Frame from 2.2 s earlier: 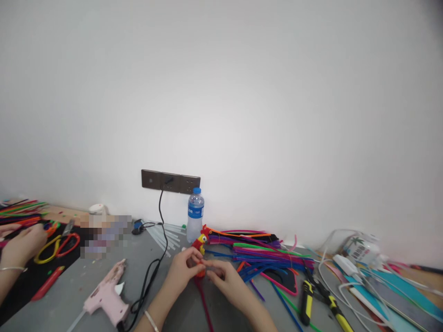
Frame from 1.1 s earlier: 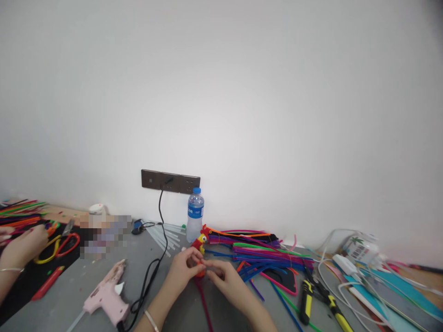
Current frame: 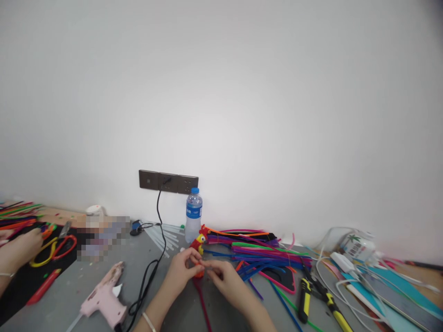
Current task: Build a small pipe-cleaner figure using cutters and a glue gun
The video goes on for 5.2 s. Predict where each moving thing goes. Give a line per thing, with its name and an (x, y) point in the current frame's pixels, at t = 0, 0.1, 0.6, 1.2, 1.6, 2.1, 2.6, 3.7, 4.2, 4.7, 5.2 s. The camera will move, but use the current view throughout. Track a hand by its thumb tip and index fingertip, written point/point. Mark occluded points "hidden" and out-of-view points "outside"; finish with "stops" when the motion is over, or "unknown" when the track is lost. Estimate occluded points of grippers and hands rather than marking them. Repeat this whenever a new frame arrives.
orange and magenta pipe-cleaner piece: (198, 271) (198, 271) (199, 271) (198, 271) (198, 272) (198, 271) (199, 271) (193, 246) (189, 251) (197, 243) (200, 247)
left hand: (201, 267)/(201, 262) (202, 267)/(201, 262) (201, 268)/(201, 262) (201, 268)/(200, 262) (202, 268)/(200, 262) (202, 269)/(201, 263) (202, 268)/(201, 263) (192, 243)/(190, 241) (187, 245)/(188, 240) (197, 250)/(191, 240) (203, 254)/(195, 250)
right hand: (207, 271)/(197, 265) (206, 271)/(197, 265) (205, 270)/(196, 264) (207, 268)/(196, 265) (207, 268)/(197, 264) (207, 268)/(195, 265) (208, 269)/(196, 266) (221, 254)/(215, 245) (221, 255)/(215, 246) (222, 254)/(218, 244) (211, 267)/(203, 269)

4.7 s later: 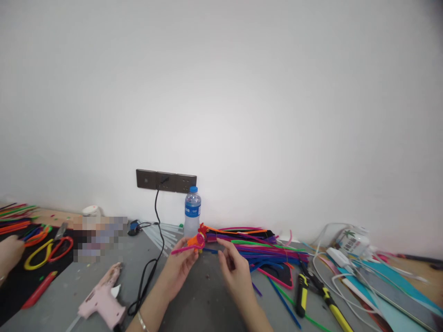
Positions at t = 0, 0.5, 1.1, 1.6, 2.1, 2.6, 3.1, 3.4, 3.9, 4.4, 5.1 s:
orange and magenta pipe-cleaner piece: (196, 242) (199, 246) (200, 248) (208, 265) (216, 281) (209, 260) (198, 245) (198, 247) (206, 258) (217, 276) (216, 268)
left hand: (196, 248)/(190, 239) (201, 252)/(194, 249) (201, 253)/(194, 250) (210, 272)/(210, 263) (215, 285)/(217, 282) (207, 266)/(209, 261) (198, 249)/(195, 248) (201, 251)/(196, 252) (204, 266)/(204, 263) (215, 282)/(217, 276) (214, 272)/(213, 267)
right hand: (221, 252)/(216, 243) (210, 265)/(202, 268) (211, 269)/(202, 270) (221, 255)/(213, 254) (221, 251)/(216, 254) (220, 252)/(225, 261) (217, 253)/(221, 262) (216, 262)/(213, 269) (220, 254)/(218, 262) (220, 260)/(222, 264) (222, 257)/(222, 262)

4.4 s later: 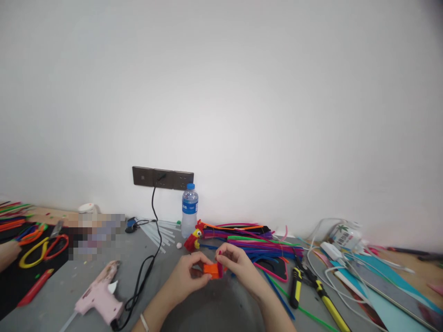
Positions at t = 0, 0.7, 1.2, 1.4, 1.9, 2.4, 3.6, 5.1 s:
orange and magenta pipe-cleaner piece: (213, 271) (213, 263) (205, 249) (203, 248) (203, 248) (205, 248) (208, 250) (203, 253)
left hand: (211, 277)/(213, 270) (211, 267)/(209, 262) (204, 253)/(201, 252) (204, 251)/(199, 252) (205, 253)/(199, 254) (201, 250)/(200, 254) (206, 260)/(205, 244) (196, 255)/(197, 258)
right hand: (216, 255)/(219, 259) (219, 252)/(219, 257) (210, 248)/(207, 251) (208, 248)/(205, 251) (205, 251)/(205, 251) (208, 249)/(208, 250) (214, 254)/(206, 252) (204, 256)/(197, 258)

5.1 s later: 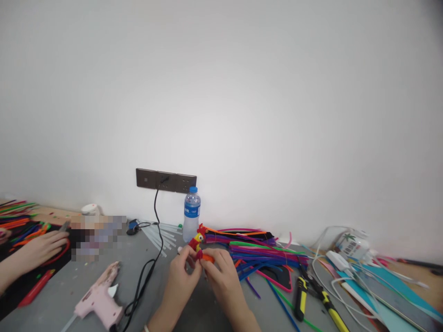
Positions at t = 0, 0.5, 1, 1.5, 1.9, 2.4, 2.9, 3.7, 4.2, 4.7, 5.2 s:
orange and magenta pipe-cleaner piece: (205, 258) (207, 255) (203, 261) (208, 257) (211, 254) (207, 260) (208, 261) (207, 265) (204, 281) (202, 275) (207, 257)
left hand: (197, 260)/(198, 264) (197, 253)/(200, 254) (196, 258)/(195, 266) (197, 252)/(202, 252) (201, 266)/(207, 246) (200, 266)/(205, 251) (204, 272)/(210, 248) (207, 273)/(210, 257) (201, 277)/(213, 281) (198, 263)/(208, 282) (204, 273)/(205, 246)
right hand: (206, 262)/(199, 264) (210, 261)/(201, 261) (204, 265)/(196, 267) (210, 259)/(207, 261) (210, 255)/(211, 252) (204, 260)/(206, 259) (213, 254)/(213, 258) (213, 258)/(213, 262) (211, 279)/(213, 279) (206, 279)/(209, 281) (212, 259)/(214, 264)

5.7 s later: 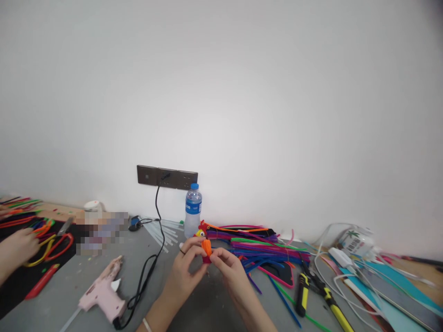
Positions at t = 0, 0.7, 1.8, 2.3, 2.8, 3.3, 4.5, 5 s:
orange and magenta pipe-cleaner piece: (206, 250) (207, 251) (214, 253) (210, 254) (210, 256) (208, 255) (208, 260) (208, 256)
left hand: (202, 260)/(206, 260) (204, 261)/(208, 260) (206, 256)/(207, 255) (208, 262)/(207, 253) (207, 264)/(211, 248) (207, 262)/(211, 243) (208, 269)/(213, 242) (208, 262)/(215, 240)
right hand: (212, 255)/(214, 262) (211, 254)/(213, 259) (215, 253)/(213, 245) (212, 252)/(214, 250) (215, 256)/(213, 257) stops

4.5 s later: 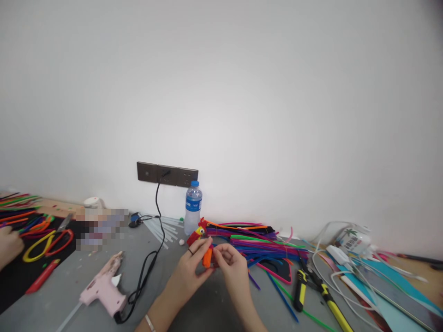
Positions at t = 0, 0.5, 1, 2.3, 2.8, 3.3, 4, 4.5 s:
orange and magenta pipe-cleaner piece: (208, 256) (208, 253) (209, 252) (205, 254) (206, 256) (207, 256) (209, 255) (201, 248)
left hand: (207, 266)/(213, 239) (208, 258)/(215, 237) (206, 251)/(211, 236) (210, 257)/(210, 248) (210, 257)/(211, 250) (212, 259)/(209, 251) (214, 261)/(209, 256) (205, 250)/(202, 240)
right hand: (214, 248)/(214, 253) (214, 249)/(216, 254) (213, 249)/(216, 253) (210, 252)/(213, 257) (215, 248)/(216, 253) (214, 250)/(215, 254) (217, 254)/(217, 261) (223, 246)/(222, 240)

